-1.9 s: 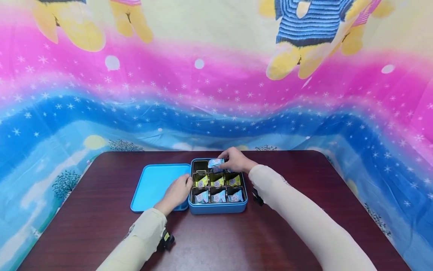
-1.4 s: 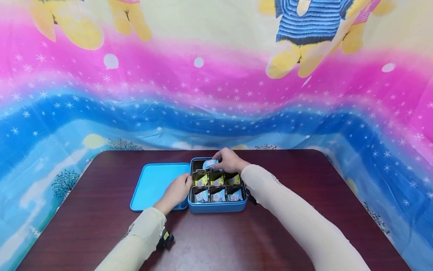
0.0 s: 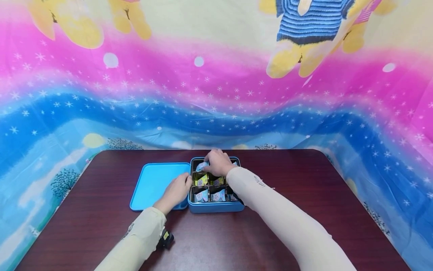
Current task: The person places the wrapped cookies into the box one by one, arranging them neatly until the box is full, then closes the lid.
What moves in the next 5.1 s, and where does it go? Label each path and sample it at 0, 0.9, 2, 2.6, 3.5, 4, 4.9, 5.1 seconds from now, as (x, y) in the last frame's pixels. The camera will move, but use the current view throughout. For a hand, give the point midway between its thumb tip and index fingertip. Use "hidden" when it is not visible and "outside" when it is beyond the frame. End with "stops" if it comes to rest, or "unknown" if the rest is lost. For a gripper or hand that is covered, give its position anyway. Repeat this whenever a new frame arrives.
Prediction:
left hand: (192, 181) (192, 181) (192, 180) (186, 178) (156, 175) (143, 179) (133, 184) (129, 182)
right hand: (205, 167) (204, 166) (216, 162) (229, 162) (243, 167) (248, 169) stops

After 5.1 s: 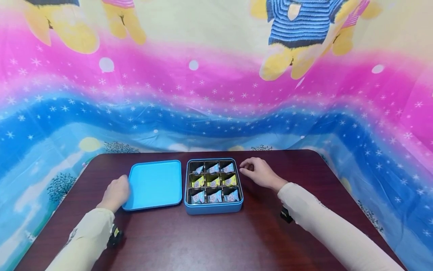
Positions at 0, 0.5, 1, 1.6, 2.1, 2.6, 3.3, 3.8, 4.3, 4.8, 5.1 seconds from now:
square blue tin lid: (154, 184) (154, 175) (164, 170) (178, 165) (189, 164) (198, 163) (206, 163) (210, 162) (209, 159) (212, 154) (213, 152)
left hand: (126, 184) (127, 177) (138, 170) (151, 165) (162, 163) (171, 163) (180, 160) (184, 165) (184, 164) (187, 159) (186, 156)
right hand: (242, 169) (239, 168) (233, 167) (225, 167) (221, 161) (225, 161) (234, 164) (237, 161) (241, 160) (241, 158) (242, 154)

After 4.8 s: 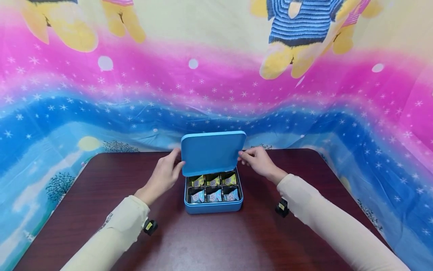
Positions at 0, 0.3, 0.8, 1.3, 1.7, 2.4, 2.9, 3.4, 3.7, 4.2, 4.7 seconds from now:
square blue tin lid: (212, 153) (213, 151) (217, 158) (214, 160) (214, 163) (212, 165) (214, 169) (213, 174) (213, 176) stops
left hand: (187, 158) (185, 156) (186, 161) (184, 163) (183, 162) (185, 163) (187, 166) (188, 171) (188, 172) stops
right hand: (241, 158) (242, 154) (242, 152) (241, 156) (240, 158) (240, 166) (245, 170) (244, 175) (242, 178) stops

